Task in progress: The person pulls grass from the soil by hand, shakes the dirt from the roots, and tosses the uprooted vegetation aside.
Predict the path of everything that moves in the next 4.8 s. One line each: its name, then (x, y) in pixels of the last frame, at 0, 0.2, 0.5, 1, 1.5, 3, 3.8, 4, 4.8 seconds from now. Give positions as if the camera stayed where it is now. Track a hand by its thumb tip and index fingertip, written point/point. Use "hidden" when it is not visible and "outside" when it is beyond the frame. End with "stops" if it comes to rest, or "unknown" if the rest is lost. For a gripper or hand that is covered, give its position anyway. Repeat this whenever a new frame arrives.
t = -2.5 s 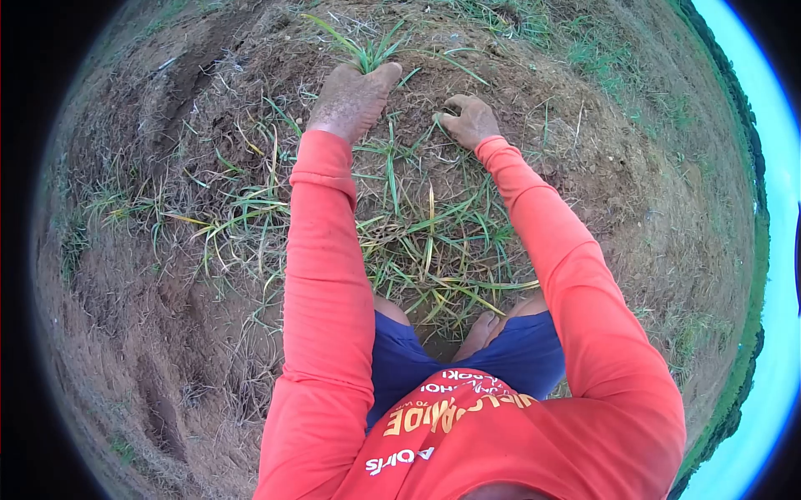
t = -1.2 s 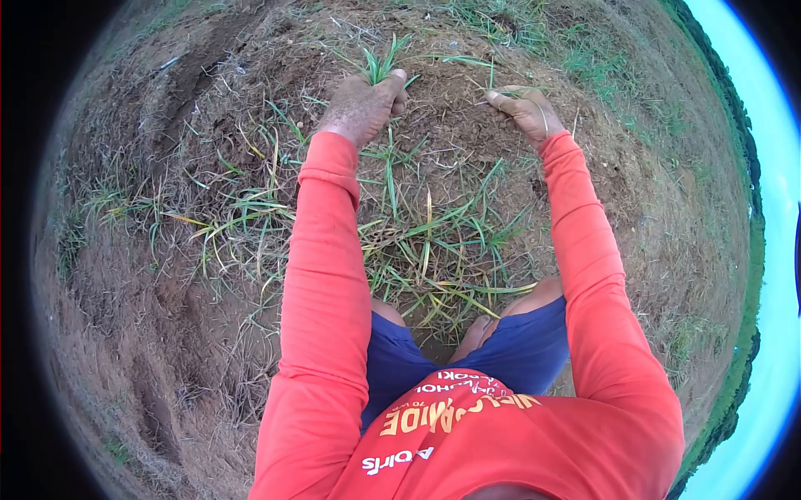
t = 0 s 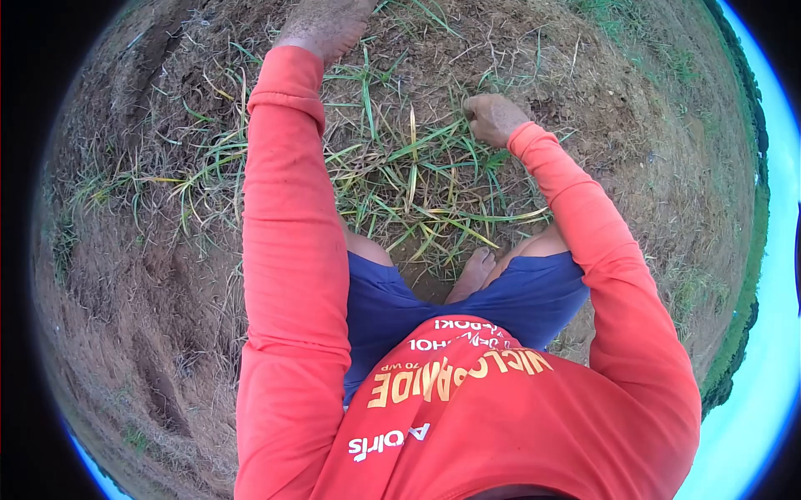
large bunch of green grass: hidden hidden hidden hidden (367, 5) outside outside outside (415, 2)
green grass tuft: (491, 162) (488, 159) (485, 154) (479, 146) (556, 112) (594, 176) (554, 146) (568, 149) (487, 138)
left hand: (345, 22)/(351, 18) (350, 20)/(357, 16) (342, 11)/(346, 8) (347, 25)/(358, 12) (359, 22)/(362, 20) (449, 10)/(426, 20) (460, 11)/(436, 19) (451, 10)/(429, 20) (438, 13)/(416, 23)
right hand: (472, 123)/(466, 111) (465, 137)/(465, 127) (466, 140)/(468, 136) (485, 143)/(485, 137) (545, 123)/(548, 123) (567, 177)/(569, 181) (543, 151)/(549, 153) (555, 153)/(560, 154) (478, 160)/(486, 146)

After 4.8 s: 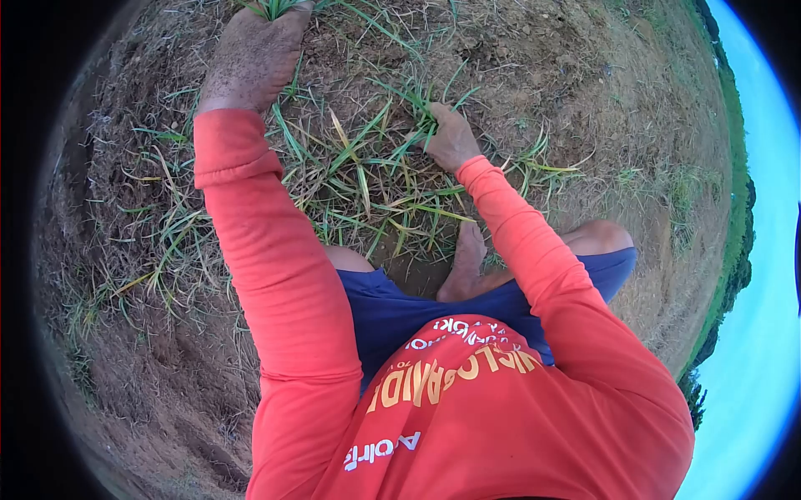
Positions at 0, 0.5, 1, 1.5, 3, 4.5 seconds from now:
large bunch of green grass: (275, 7) (265, 17) (284, 8) (375, 11) (120, 140) (111, 196)
green grass tuft: (423, 110) (422, 126) (551, 86) (488, 68) hidden hidden
green grass tuft: (271, 111) (271, 111) (271, 111) (271, 111) (271, 111) (298, 58)
left hand: (304, 7)/(289, 28) (284, 27)/(292, 32) (308, 19)/(293, 26) (418, 33)/(397, 40) (115, 131)/(127, 135) (82, 196)/(86, 189)
right hand: (422, 135)/(427, 118) (433, 135)/(433, 128) (517, 89)/(520, 96) (473, 79)/(463, 81) (298, 64)/(304, 57) (292, 64)/(295, 54)

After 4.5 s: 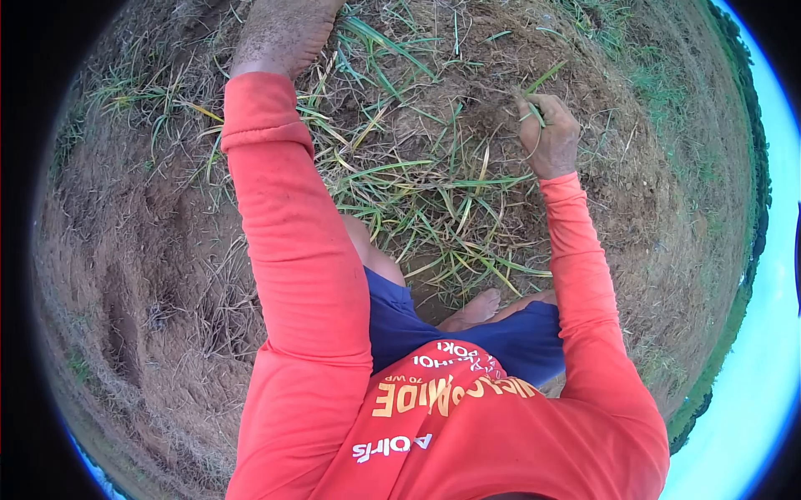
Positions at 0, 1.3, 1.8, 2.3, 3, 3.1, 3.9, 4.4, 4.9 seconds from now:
large bunch of green grass: (357, 27) (319, 35) (339, 37) (365, 31) (398, 46) (407, 49) (414, 57) (427, 56) (454, 61)
green grass tuft: (536, 106) (446, 120) (494, 121) (586, 108) (499, 180) (494, 175) (483, 192) (560, 198) (520, 188)
left hand: outside outside/(304, 6) outside outside outside outside (434, 2)/outside (447, 6)/(435, 17) (468, 18)/(455, 24)
right hand: (522, 103)/(528, 98) (447, 130)/(461, 127) (489, 133)/(493, 134) (561, 113)/(559, 114) (482, 185)/(503, 196) (473, 185)/(493, 197) (478, 207)/(482, 217) (546, 207)/(544, 223) (501, 196)/(504, 200)

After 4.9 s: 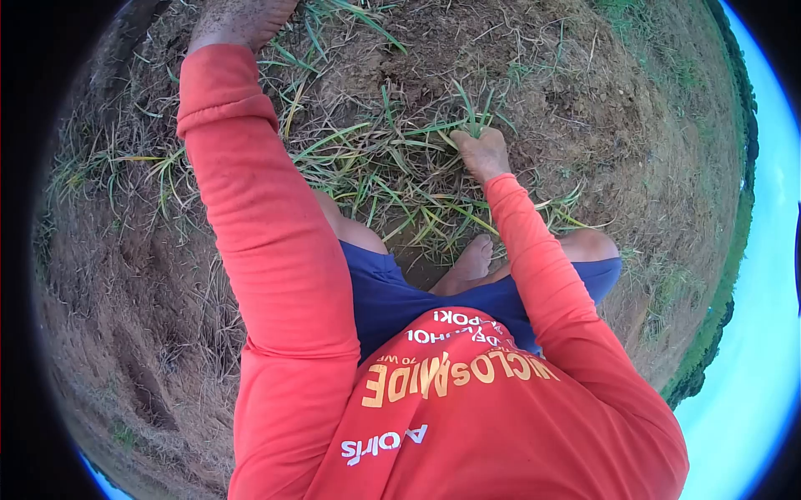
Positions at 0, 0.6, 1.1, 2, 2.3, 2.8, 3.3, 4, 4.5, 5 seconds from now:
large bunch of green grass: (323, 10) (318, 5) (309, 17) (310, 12) (308, 20) (315, 25) (362, 14) (503, 15) (476, 19) (465, 15)
green grass tuft: (473, 122) (431, 135) (451, 134) (398, 128) (419, 136) (462, 150) (539, 115) (548, 72) hidden hidden
left hand: outside outside outside outside outside outside outside (550, 26)/(552, 51) (523, 21)/(520, 29) outside/(516, 9)
right hand: (455, 136)/(463, 139) (440, 154)/(449, 155) (445, 148)/(454, 158) (380, 147)/(398, 158) (403, 155)/(414, 172) (449, 173)/(466, 187) (538, 120)/(540, 127) (534, 87)/(535, 84) (564, 78)/(554, 49) (580, 61)/(558, 48)

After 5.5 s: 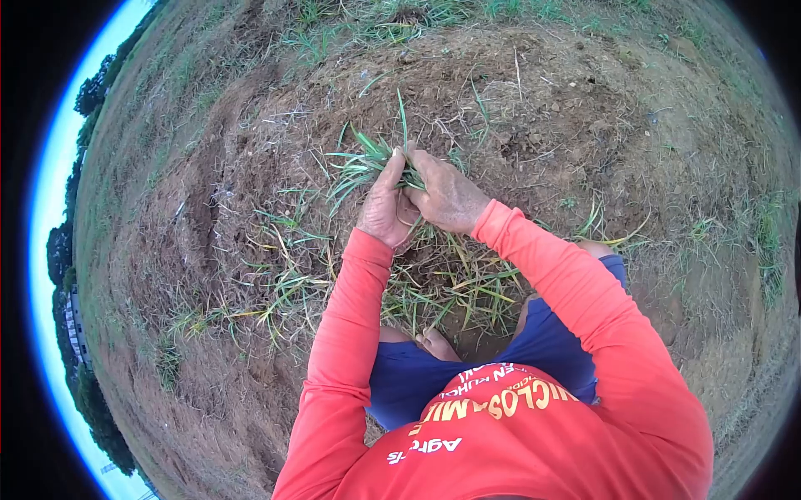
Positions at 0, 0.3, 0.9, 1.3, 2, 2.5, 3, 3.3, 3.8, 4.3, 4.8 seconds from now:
large bunch of green grass: (386, 165) (458, 73) (355, 46) (355, 46) (355, 46) (355, 46) (355, 46) (355, 46) (355, 46) hidden hidden
small bunch of thin grass: hidden hidden (472, 112) (472, 112) (472, 112) (472, 112) (470, 115) (468, 96) (475, 85) (448, 154) (440, 163)
left hand: (394, 155)/(415, 146) (393, 153)/(403, 141) (395, 190)/(391, 181) (391, 205)/(380, 194) (392, 211)/(376, 199) (393, 212)/(378, 201) (389, 212)/(376, 203) (385, 211)/(371, 201) (419, 170)/(415, 163) (446, 162)/(450, 163) (429, 177)/(430, 175)
right hand: (409, 192)/(406, 153) (463, 102)/(471, 79) outside (475, 183)/(474, 184) (506, 133)/(500, 109) (486, 125)/(491, 119) (488, 123)/(492, 123) (494, 112)/(497, 109) (494, 110)/(498, 111) (565, 158)/(567, 148) (570, 237)/(575, 232)

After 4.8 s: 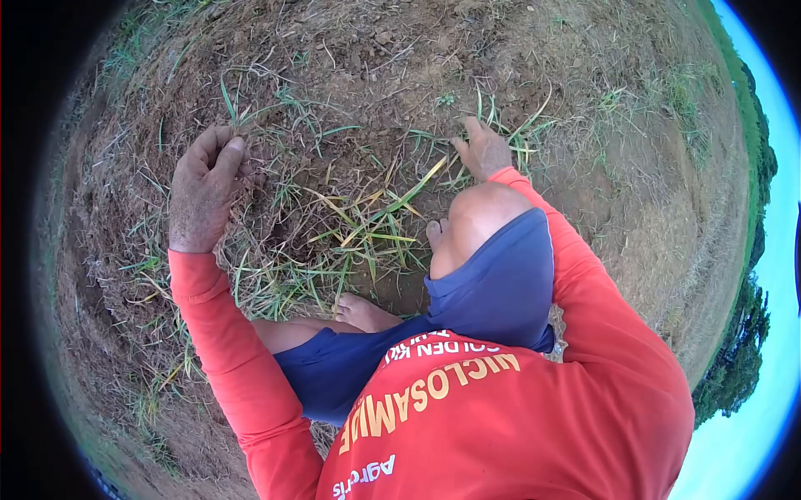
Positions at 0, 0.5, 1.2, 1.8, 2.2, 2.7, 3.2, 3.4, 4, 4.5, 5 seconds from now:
small bunch of thin grass: (235, 117) (245, 111) (290, 98) (418, 132) (357, 137) (370, 128) (358, 140) (345, 148) (395, 112) (424, 110) (345, 143)
long yellow-green grass stalk: (523, 127) (523, 127) (523, 127) (523, 127) (523, 127) (528, 128) (517, 134) (518, 137) (580, 110) (448, 116) (344, 137)
long-bladed grass tuft: hidden hidden hidden (504, 133) (504, 133) (504, 133) (504, 133) (504, 133) (504, 133) (504, 133) (477, 133)
left hand: (239, 140)/(245, 135) (243, 135)/(249, 134) (283, 114)/(284, 117) (409, 153)/(404, 151) (356, 155)/(357, 159) (368, 148)/(369, 152) (358, 154)/(361, 157) (348, 161)/(350, 161) (395, 131)/(397, 145) (428, 96)/(432, 117) (337, 136)/(351, 153)
right hand: (459, 139)/(464, 131) (464, 142)/(469, 143) (502, 93)/(502, 94) (452, 134)/(447, 124) (525, 150)/(531, 141) (513, 137)/(517, 140) (517, 137)/(517, 141) (521, 141)/(520, 144) (586, 105)/(579, 109) (489, 109)/(482, 101) (479, 141)/(482, 129)

